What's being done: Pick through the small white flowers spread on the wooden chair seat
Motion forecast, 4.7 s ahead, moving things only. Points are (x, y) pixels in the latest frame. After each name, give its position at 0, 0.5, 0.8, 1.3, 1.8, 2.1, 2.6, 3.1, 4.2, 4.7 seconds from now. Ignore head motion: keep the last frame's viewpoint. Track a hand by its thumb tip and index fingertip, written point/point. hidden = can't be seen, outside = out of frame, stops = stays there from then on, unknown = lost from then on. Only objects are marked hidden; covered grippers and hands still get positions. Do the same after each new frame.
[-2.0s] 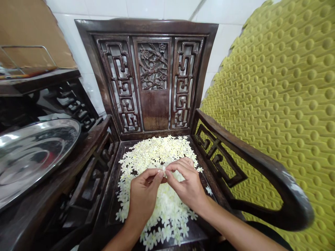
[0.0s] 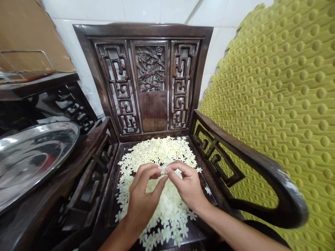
small white flower: (163, 169) (162, 168) (156, 168) (161, 169) stops
left hand: (163, 177)/(163, 172) (162, 173)/(161, 174) (155, 169)/(155, 171) (164, 174)/(163, 174) (165, 173)/(166, 173) (163, 173)/(167, 173) (163, 173)/(163, 175) (162, 172)/(162, 173) (161, 173)/(161, 176) (161, 174)/(161, 178)
right hand: (167, 168)/(165, 173) (164, 172)/(163, 178) (168, 164)/(171, 170) (164, 171)/(164, 173) (166, 170)/(164, 173) (166, 168)/(164, 172) (166, 168)/(166, 172) (162, 172)/(162, 172) (168, 166)/(165, 171) (167, 170)/(166, 172)

